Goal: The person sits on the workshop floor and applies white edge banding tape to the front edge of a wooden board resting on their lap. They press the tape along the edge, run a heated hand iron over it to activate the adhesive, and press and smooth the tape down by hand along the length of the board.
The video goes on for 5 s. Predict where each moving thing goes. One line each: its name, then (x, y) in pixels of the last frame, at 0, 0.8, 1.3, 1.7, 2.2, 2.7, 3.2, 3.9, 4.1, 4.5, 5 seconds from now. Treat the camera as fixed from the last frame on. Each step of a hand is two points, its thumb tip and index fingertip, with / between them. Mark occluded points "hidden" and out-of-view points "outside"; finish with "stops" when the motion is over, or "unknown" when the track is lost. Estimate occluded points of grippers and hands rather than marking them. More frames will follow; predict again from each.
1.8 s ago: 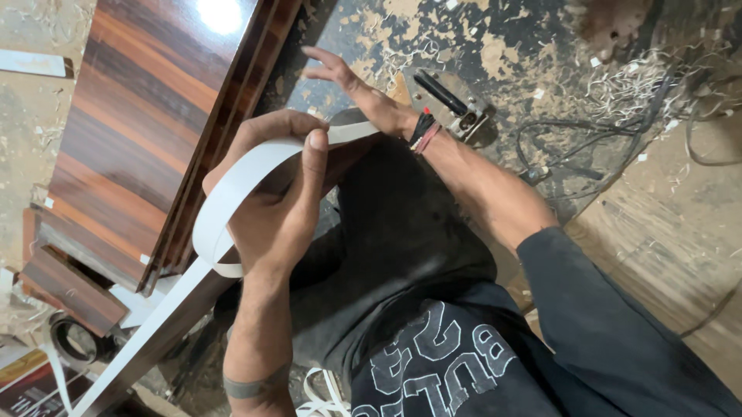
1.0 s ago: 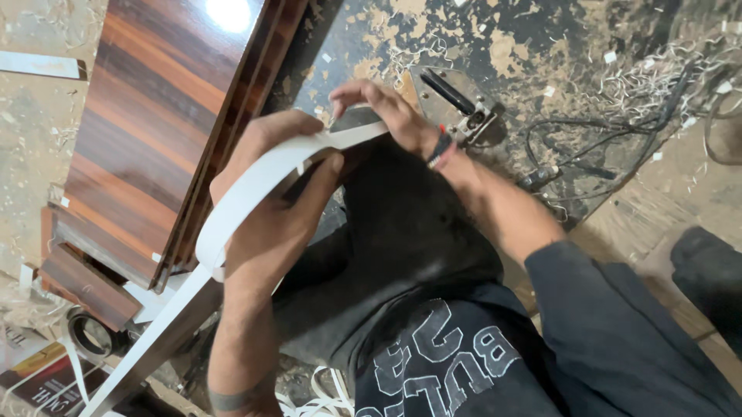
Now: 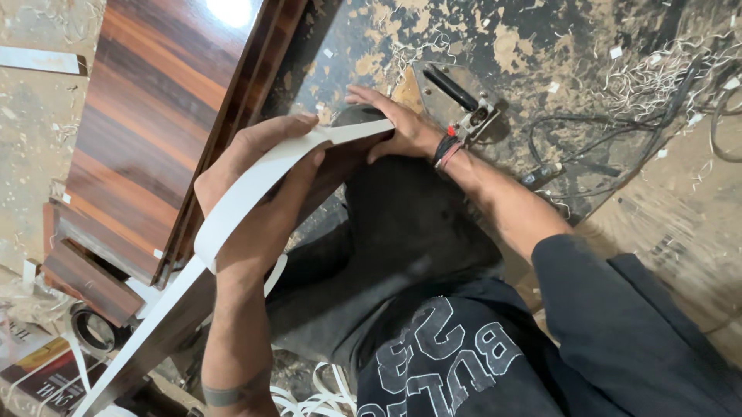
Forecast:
white edge banding tape: (243, 195) (245, 194) (237, 204) (228, 212) (228, 213) (213, 232) (214, 251) (180, 208) (177, 194) (172, 184) (179, 191)
dark wooden board with white edge: (176, 307) (179, 308) (177, 311) (160, 326) (160, 325) (144, 337) (136, 336) (168, 309) stops
hand iron with black handle: (457, 98) (457, 98) (457, 98) (439, 100) (410, 97) (357, 111) (358, 118) (360, 110) (354, 110) (352, 114) (348, 119)
left hand: (320, 148)/(301, 119) (324, 155)/(305, 124) (319, 157)/(297, 133) (310, 156)/(289, 138) (309, 159)/(289, 135) (280, 173)/(283, 153) (271, 187)/(289, 165) (248, 145)/(285, 144) (241, 138)/(279, 139) (240, 132)/(275, 135) (245, 138)/(281, 143)
right hand: (366, 165)/(348, 83) (363, 93)/(343, 59) (375, 63)/(360, 4) (430, 81)/(443, 65) (440, 38)/(421, 45) (403, 10)/(389, 41) outside/(391, 36) outside/(392, 22) outside/(387, 26) (418, 6)/(395, 46) (419, 11)/(389, 41)

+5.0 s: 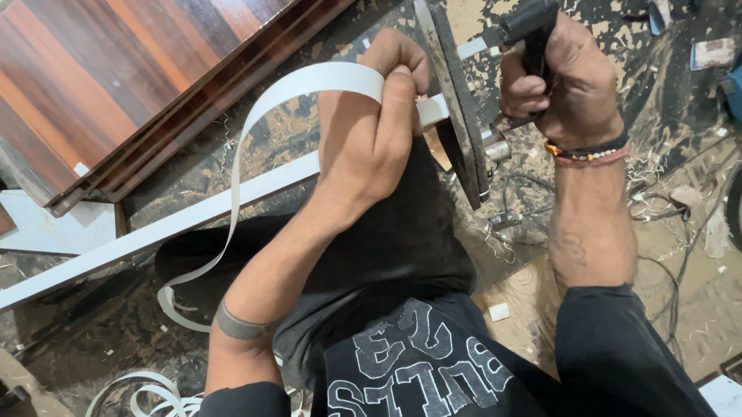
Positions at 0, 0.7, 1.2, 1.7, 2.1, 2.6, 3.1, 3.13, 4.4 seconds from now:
white edge banding tape: (288, 88) (286, 90) (267, 110) (280, 107) (279, 102) (272, 109) (268, 100) (270, 99) (269, 116)
dark wooden board with white edge: (215, 211) (216, 211) (209, 214) (211, 212) (208, 215) (258, 197) (250, 196) (250, 197) (242, 201)
hand iron with black handle: (478, 95) (477, 98) (477, 100) (475, 98) (453, 115) (445, 127) (479, 124) stops
left hand: (396, 66)/(417, 88) (397, 71)/(413, 98) (391, 85)/(410, 108) (402, 81)/(417, 109) (388, 80)/(401, 107) (372, 91)/(384, 115) (374, 81)/(386, 107) (375, 82)/(387, 106) (379, 102)/(392, 115)
right hand: (567, 36)/(514, 50) (563, 35)/(511, 50) (559, 38)/(510, 51) (554, 35)/(504, 50) (507, 58)/(472, 75) (445, 111)/(454, 101) (412, 55)/(359, 43) (414, 55)/(357, 39) (398, 194)/(383, 24)

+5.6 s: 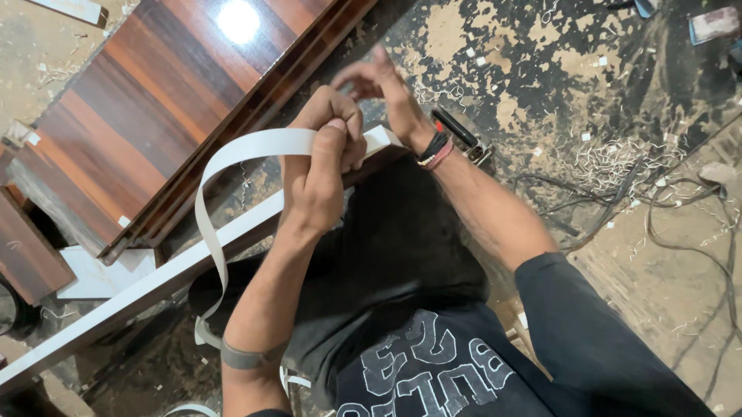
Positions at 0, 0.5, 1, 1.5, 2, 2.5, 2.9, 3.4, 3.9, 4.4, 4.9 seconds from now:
white edge banding tape: (246, 147) (245, 145) (244, 143) (239, 141) (235, 153) (232, 156) (230, 188) (271, 204) (288, 197) (297, 193) (280, 182)
dark wooden board with white edge: (232, 241) (229, 239) (198, 262) (188, 268) (193, 270) (194, 270) (175, 281) (178, 275) (189, 269) (198, 262) (201, 264)
left hand: (334, 124)/(352, 136) (334, 120)/(353, 133) (337, 117)/(355, 130) (337, 113)/(355, 126) (336, 123)/(352, 134) (335, 129)/(352, 139) (329, 152)/(340, 137) (327, 172)/(337, 120) (355, 175)/(348, 108) (390, 172)/(352, 101) (361, 175)/(342, 137)
right hand: (391, 57)/(339, 90) (372, 38)/(285, 81) (394, 79)/(348, 101) (393, 106)/(352, 22) (365, 101)/(319, 38) (381, 109)/(366, 89) (388, 157)/(376, 102) (390, 129)/(375, 107) (392, 134)/(384, 121) (392, 84)/(377, 66) (365, 95)/(333, 96)

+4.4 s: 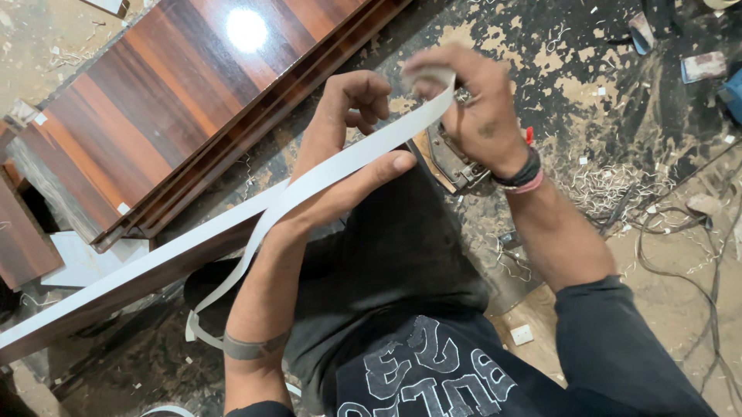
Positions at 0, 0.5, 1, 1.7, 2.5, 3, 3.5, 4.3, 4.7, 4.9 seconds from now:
white edge banding tape: (315, 181) (295, 171) (298, 186) (296, 186) (292, 192) (290, 189) (293, 180) (154, 321) (139, 331) (176, 290)
dark wooden board with white edge: (215, 237) (214, 242) (213, 239) (209, 244) (202, 248) (200, 249) (196, 247) (214, 245) (188, 260) (215, 211)
left hand: (413, 165)/(380, 94) (380, 169)/(365, 130) (388, 164)/(353, 159) (391, 163)/(354, 155) (391, 162)/(356, 151) (386, 159)/(350, 150) (384, 156)/(351, 142) (189, 267)/(148, 260) (139, 292)/(97, 299) (185, 252)/(141, 252)
right hand: (417, 84)/(404, 65) (385, 97)/(351, 98) (398, 77)/(331, 72) (395, 77)/(329, 71) (388, 90)/(341, 93) (390, 70)/(317, 58) (393, 96)/(356, 88) (298, 194)/(280, 182) (253, 218)/(239, 213) (301, 140)/(281, 138)

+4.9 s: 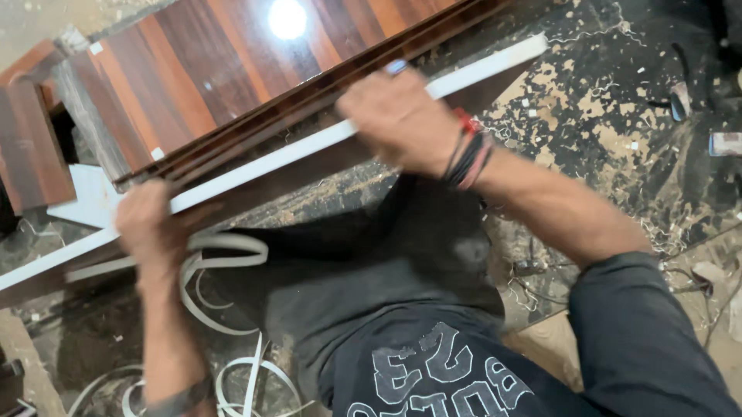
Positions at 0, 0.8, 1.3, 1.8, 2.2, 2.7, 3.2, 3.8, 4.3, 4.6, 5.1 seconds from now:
white edge banding tape: (215, 242) (215, 242) (215, 242) (215, 242) (215, 242) (215, 242) (215, 242) (215, 242) (170, 277) (185, 268) (202, 260)
dark wooden board with white edge: (267, 174) (287, 171) (391, 128) (505, 82) (498, 83) (448, 105) (420, 114) (437, 102) (500, 73) (467, 67) (522, 32)
left hand: (217, 210)/(176, 200) (267, 188)/(239, 173) (246, 199)/(220, 190) (377, 130)/(357, 115) (298, 160)/(277, 127) (280, 158)/(271, 143) (289, 159)/(279, 144) (298, 177)/(288, 168) (268, 227)/(264, 216) (299, 230)/(290, 228) (312, 242)/(303, 234)
right hand: (376, 122)/(361, 115) (321, 158)/(316, 143) (525, 72)/(519, 66) (416, 121)/(405, 90) (414, 117)/(409, 95) (345, 141)/(345, 120) (356, 135)/(354, 119) (364, 131)/(363, 113) (438, 83)/(441, 63) (476, 55)/(483, 38) (448, 41)/(447, 5)

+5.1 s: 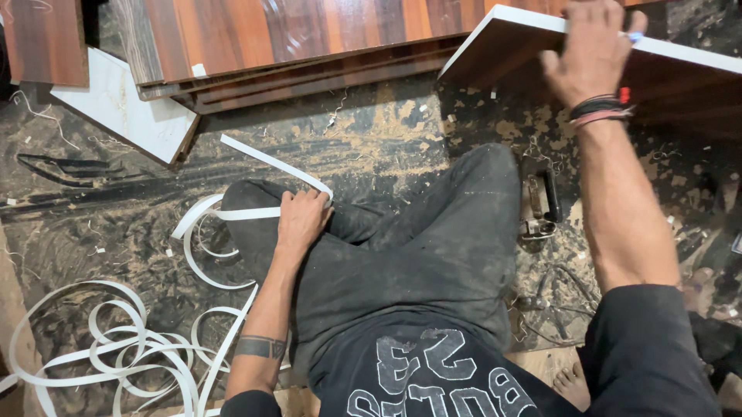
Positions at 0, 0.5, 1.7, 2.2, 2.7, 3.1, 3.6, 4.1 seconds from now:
white edge banding tape: (253, 213) (257, 211) (254, 204) (258, 205) (259, 217) (250, 229) (257, 239) (252, 252)
dark wooden board with white edge: (649, 79) (583, 61) (583, 61) (583, 61) (583, 61) (583, 61) hidden hidden
glossy red-brown striped board: (371, 29) (389, 11) outside outside (415, 25) (377, 58) (312, 148) (345, 157)
left hand: (333, 210)/(325, 200) (350, 217)/(344, 212) (348, 217)/(341, 216) (344, 215)/(341, 214) (341, 210)/(346, 195) (349, 221)/(357, 206) (360, 235)/(369, 220) (353, 240)/(364, 224)
right hand: (550, 54)/(569, 16) (387, 80)/(388, 11) (403, 23)/outside (408, 38)/outside (387, 74)/(372, 34) (386, 103)/(366, 74) (391, 116)/(381, 103) (409, 141)/(410, 118)

